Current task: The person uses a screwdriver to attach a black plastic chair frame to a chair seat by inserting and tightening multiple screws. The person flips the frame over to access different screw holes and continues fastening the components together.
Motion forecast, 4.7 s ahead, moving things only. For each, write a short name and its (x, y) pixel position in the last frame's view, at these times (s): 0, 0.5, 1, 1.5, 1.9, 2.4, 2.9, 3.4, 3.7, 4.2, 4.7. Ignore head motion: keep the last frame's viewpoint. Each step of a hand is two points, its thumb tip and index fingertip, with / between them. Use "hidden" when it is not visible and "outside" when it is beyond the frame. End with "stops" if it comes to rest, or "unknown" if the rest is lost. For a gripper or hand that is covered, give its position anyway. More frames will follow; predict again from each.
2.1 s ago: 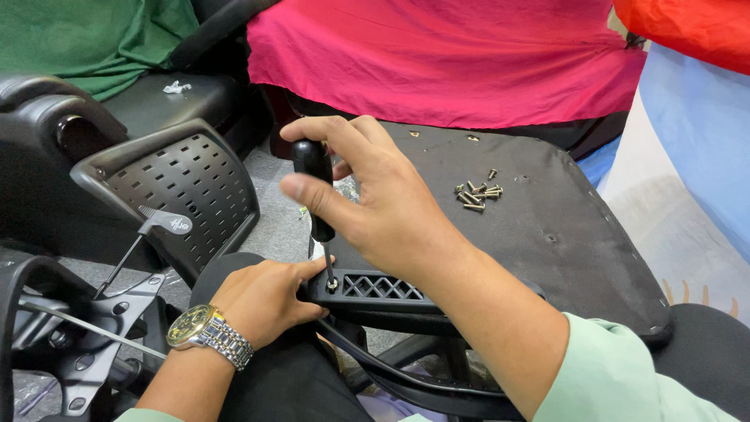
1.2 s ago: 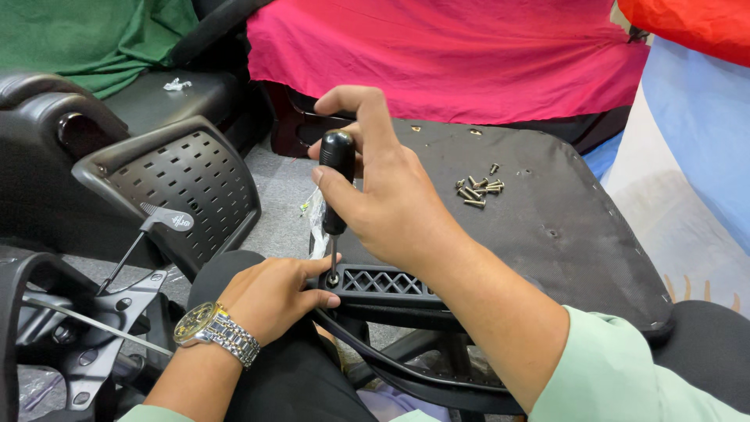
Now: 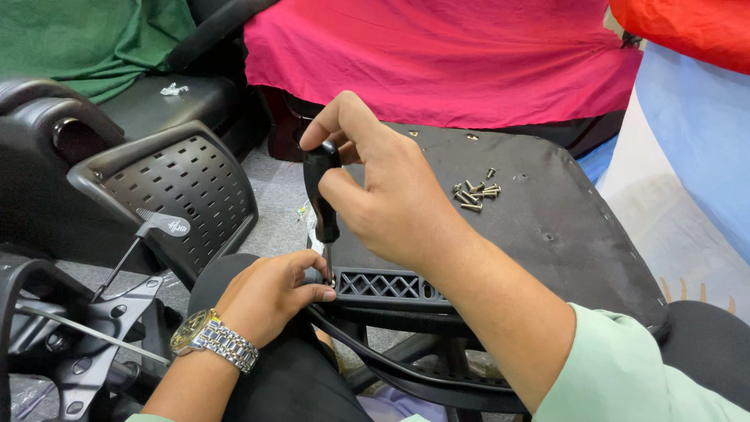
black-handled screwdriver: (323, 209) (323, 201) (422, 136) hidden hidden hidden hidden hidden hidden (423, 221) (481, 237)
black plastic armrest frame: (416, 334) (418, 333) (422, 333) (422, 332) (422, 331) (434, 341) (444, 341) (425, 327) (416, 326) (426, 314) (445, 316)
black chair seat: (495, 229) (495, 229) (495, 229) (495, 229) (495, 229) (495, 229) (495, 229) (495, 229) (491, 215) (485, 207) (462, 188)
left hand: (336, 294)/(320, 283) (331, 288)/(325, 279) (337, 278)/(325, 270) (329, 252)/(319, 260) (347, 277)/(321, 270) (459, 166)/(437, 172) (472, 170)/(464, 172) (343, 163)/(339, 163) (347, 234)/(356, 194) (336, 235)/(337, 208) (337, 174)/(326, 206)
right hand: (311, 166)/(316, 138) (321, 155)/(312, 133) (413, 84)/(391, 46) (383, 309)/(364, 264) (383, 307)/(365, 262) (392, 303)/(377, 262) (398, 296)/(390, 260) (399, 301)/(383, 254) (392, 300)/(369, 252) (437, 275)/(389, 225) (431, 246)/(395, 217)

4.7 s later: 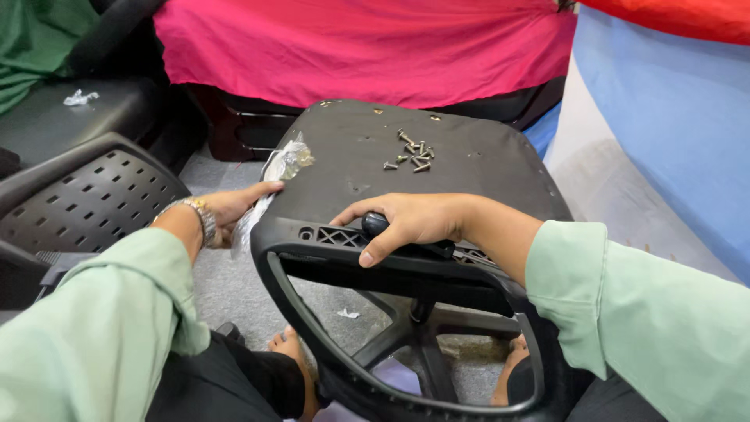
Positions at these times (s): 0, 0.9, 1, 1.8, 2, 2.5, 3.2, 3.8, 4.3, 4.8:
black-handled screwdriver: (424, 244) hidden hidden hidden (600, 222) (646, 260) (666, 305) (507, 239) (559, 203) (422, 200)
black plastic armrest frame: (404, 319) (541, 152) (523, 43) (405, 163) (405, 163) (405, 163) (405, 163) (405, 228) (410, 233) (400, 222)
black chair seat: (404, 188) (408, 207) (411, 207) (420, 221) (417, 220) (425, 290) (419, 301) (430, 306) stops
left hand: (273, 182)/(266, 218) (276, 214)/(259, 241) (273, 216)/(254, 241) (270, 238)/(237, 270) (263, 243)/(232, 274) (248, 331)/(187, 340) (231, 228)/(222, 257) (257, 241)/(232, 271) (330, 226)/(290, 235) (314, 238)/(286, 246)
right hand: (370, 264)/(333, 231) (427, 172)/(364, 108) (417, 125)/(375, 63) (524, 143)/(534, 114) (519, 199)/(547, 221) (556, 255)/(584, 247) (570, 279)/(591, 264) (502, 264)/(479, 242) (506, 227)/(470, 221) (425, 218)/(397, 187)

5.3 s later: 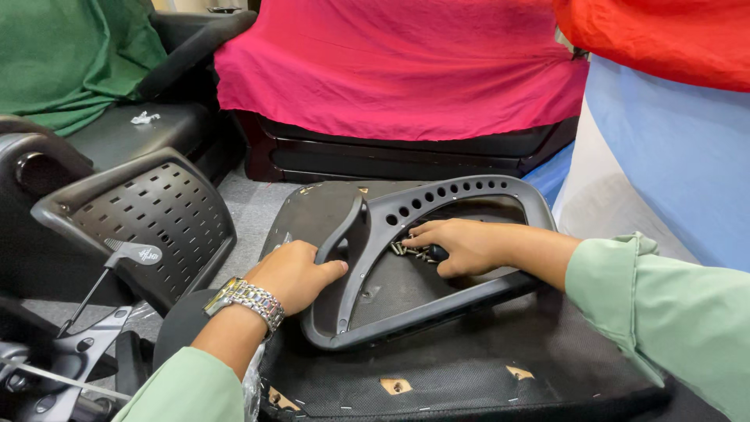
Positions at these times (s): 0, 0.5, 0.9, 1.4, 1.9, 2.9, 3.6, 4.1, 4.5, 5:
black-handled screwdriver: (438, 252) (439, 255) (441, 245) (446, 210) (447, 167) (398, 201) (352, 199) (362, 194) (367, 200) (368, 196)
bunch of metal bolts: (412, 250) (417, 256) (422, 254) stops
left hand: (344, 269)/(313, 280) (354, 253)/(306, 269) (353, 197)/(341, 221) (264, 200)/(283, 209) (362, 279)/(356, 289) (352, 292)/(352, 302) (352, 291)/(350, 298) (350, 290)/(350, 298) (345, 195)/(341, 219) (375, 197)/(372, 201)
right hand: (449, 273)/(406, 244) (445, 275)/(405, 257) (443, 266)/(414, 255) (439, 224)/(425, 205) (447, 170)/(465, 137) (396, 168)/(402, 137) (336, 175)/(321, 147) (356, 163)/(341, 138) (350, 163)/(340, 139) (340, 142)/(347, 128)

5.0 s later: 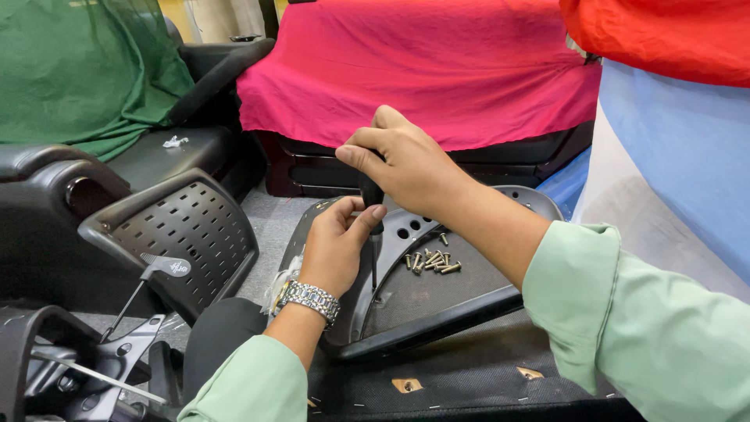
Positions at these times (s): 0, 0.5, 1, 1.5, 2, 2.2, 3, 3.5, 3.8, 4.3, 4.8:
left hand: (380, 209)/(377, 213) (372, 207)/(378, 210) (386, 216)/(366, 220) (356, 200)/(373, 210) (377, 214)/(364, 224) (363, 206)/(375, 210) (380, 221)/(364, 224) (383, 221)/(365, 229) (366, 210)/(365, 229) (358, 208)/(367, 217) (361, 209)/(364, 227)
right hand: (343, 161)/(349, 148) (343, 160)/(357, 148) (351, 154)/(362, 147) (348, 168)/(341, 155) (330, 178)/(350, 151) (345, 170)/(351, 151) (345, 180)/(378, 157) (338, 179)/(357, 154) (344, 170)/(345, 135) (350, 169)/(350, 145) (340, 172)/(348, 150)

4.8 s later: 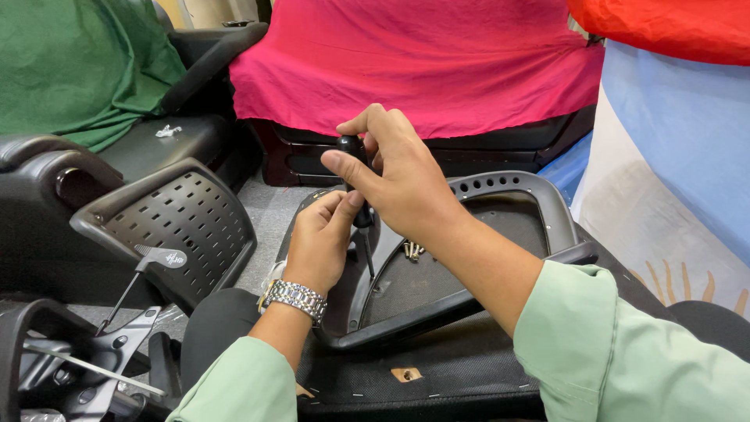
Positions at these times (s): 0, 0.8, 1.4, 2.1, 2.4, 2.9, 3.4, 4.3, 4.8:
black-handled screwdriver: (360, 204) (354, 205) (362, 201) (358, 202) (357, 203) (385, 197) (387, 197) (389, 251) (389, 276)
left hand: (358, 196)/(362, 215) (368, 205)/(367, 213) (381, 211)/(366, 209) (376, 206)/(360, 204) (301, 182)/(345, 202) (339, 216)/(318, 270) (357, 218)/(321, 259) (367, 233)/(350, 270) (366, 233)/(355, 274)
right hand: (336, 157)/(345, 133) (325, 163)/(327, 140) (349, 152)/(342, 130) (347, 165)/(337, 137) (345, 177)/(336, 133) (384, 165)/(374, 117) (378, 157)/(378, 126) (382, 291)/(385, 279) (389, 293)/(381, 284)

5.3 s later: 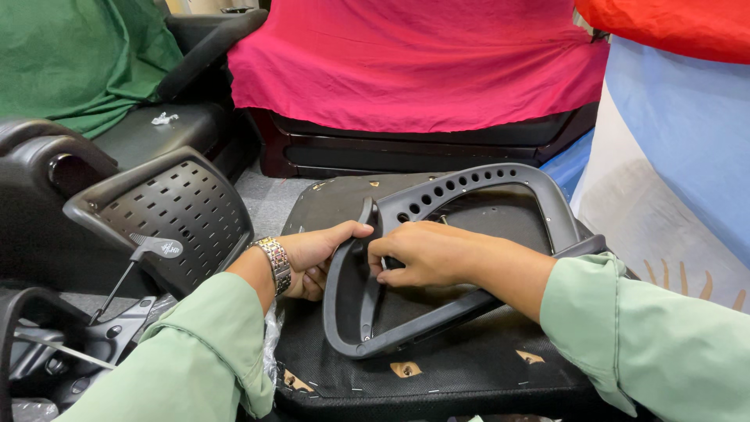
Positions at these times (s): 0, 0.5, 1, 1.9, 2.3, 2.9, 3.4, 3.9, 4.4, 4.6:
black-handled screwdriver: (393, 263) (395, 262) hidden hidden hidden hidden (413, 199) (388, 202) (362, 240) (359, 240)
small dark screw: (375, 275) (376, 276) (377, 273) (394, 271) (384, 272) (353, 241) hidden hidden hidden hidden
left hand: (368, 225)/(347, 262) (368, 226)/(341, 260) (358, 205)/(338, 262) (366, 211)/(342, 258) (353, 211)/(356, 251) (276, 230)/(313, 226) (309, 179)/(339, 203) (342, 321)/(343, 327) (347, 321)/(356, 325) (351, 320)/(353, 325)
right hand: (381, 284)/(383, 274) (383, 283)/(384, 273) (382, 279)/(385, 268) (403, 277)/(401, 265) (392, 281)/(393, 269) (359, 245)/(360, 233) (400, 212)/(383, 176) (369, 169)/(373, 144) (336, 202)/(334, 180) (333, 199)/(330, 173)

